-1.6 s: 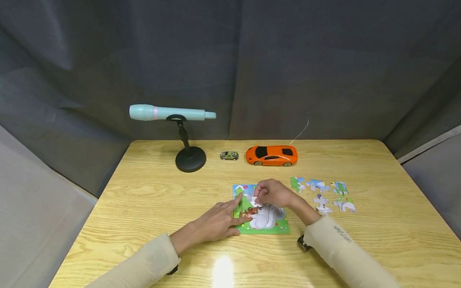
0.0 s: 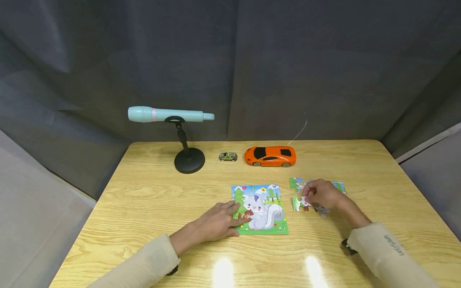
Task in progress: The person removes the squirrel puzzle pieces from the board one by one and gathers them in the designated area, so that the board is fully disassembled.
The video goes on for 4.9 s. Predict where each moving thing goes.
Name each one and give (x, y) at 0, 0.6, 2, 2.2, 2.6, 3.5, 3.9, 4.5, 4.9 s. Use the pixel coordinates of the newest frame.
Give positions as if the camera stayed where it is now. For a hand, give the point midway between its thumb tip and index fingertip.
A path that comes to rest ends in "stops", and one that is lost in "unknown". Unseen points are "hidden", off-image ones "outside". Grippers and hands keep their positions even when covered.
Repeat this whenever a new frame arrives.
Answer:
corner puzzle piece with grass and squirrel tail: (279, 225) (279, 225) (281, 225) (280, 225) (280, 223) (295, 214) (320, 214) (349, 222) (353, 226)
left hand: (251, 225) (252, 225) (262, 234) stops
right hand: (309, 197) (307, 195) (280, 210) (280, 210) (281, 209) (300, 201) (325, 201) (350, 209) (353, 213)

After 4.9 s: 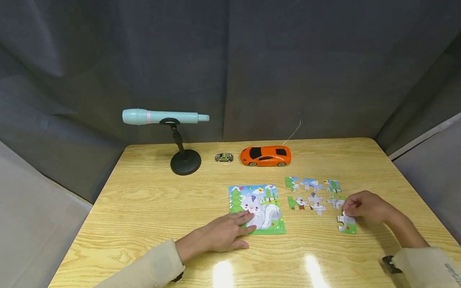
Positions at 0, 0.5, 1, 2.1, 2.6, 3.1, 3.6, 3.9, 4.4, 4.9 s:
puzzle piece with white squirrel body: (259, 225) (259, 225) (259, 225) (257, 224) (257, 223) (256, 223) (268, 220) (282, 218) (305, 217) (321, 223)
right hand: (348, 210) (345, 202) (308, 196) (263, 214) (262, 216) (263, 213) (273, 211) (288, 208) (309, 206) (323, 211)

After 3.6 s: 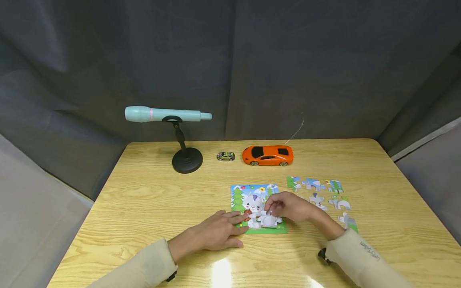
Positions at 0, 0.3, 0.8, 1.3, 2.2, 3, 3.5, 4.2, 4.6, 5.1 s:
puzzle piece with white squirrel body: (269, 220) (283, 218) (307, 217) (323, 224) stops
corner puzzle piece with tree trunk and acorn: (243, 222) (243, 222) (243, 222) (243, 222) (243, 222) (243, 222) (241, 222) (242, 221) (250, 214) (275, 208)
left hand: (253, 233) (253, 233) (253, 233) (253, 233) (252, 233) (249, 230) (243, 227) stops
right hand: (275, 210) (289, 208) (311, 206) (325, 212) (317, 203) (264, 205) (250, 210) (249, 210) (258, 204) (283, 198)

